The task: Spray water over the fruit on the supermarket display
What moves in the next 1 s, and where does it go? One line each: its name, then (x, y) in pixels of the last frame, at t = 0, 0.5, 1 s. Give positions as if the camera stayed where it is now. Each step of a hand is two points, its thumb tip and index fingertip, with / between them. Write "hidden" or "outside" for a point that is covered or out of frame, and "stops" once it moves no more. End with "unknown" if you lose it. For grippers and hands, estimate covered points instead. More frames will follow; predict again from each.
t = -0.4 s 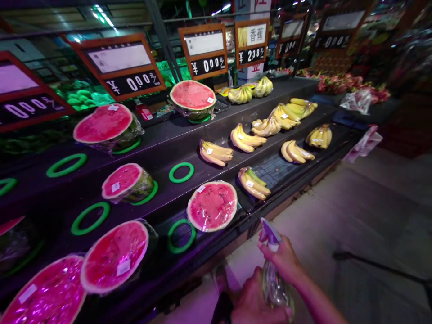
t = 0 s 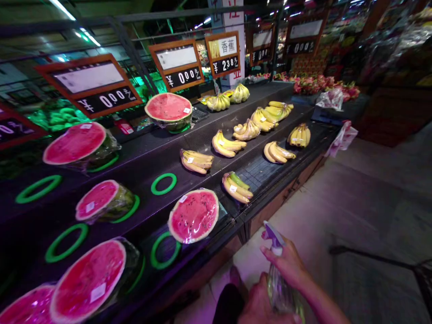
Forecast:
clear spray bottle with purple trigger: (281, 283) (271, 233) (249, 193)
right hand: (263, 246)/(263, 240) (254, 213)/(255, 209) (232, 181)/(231, 180)

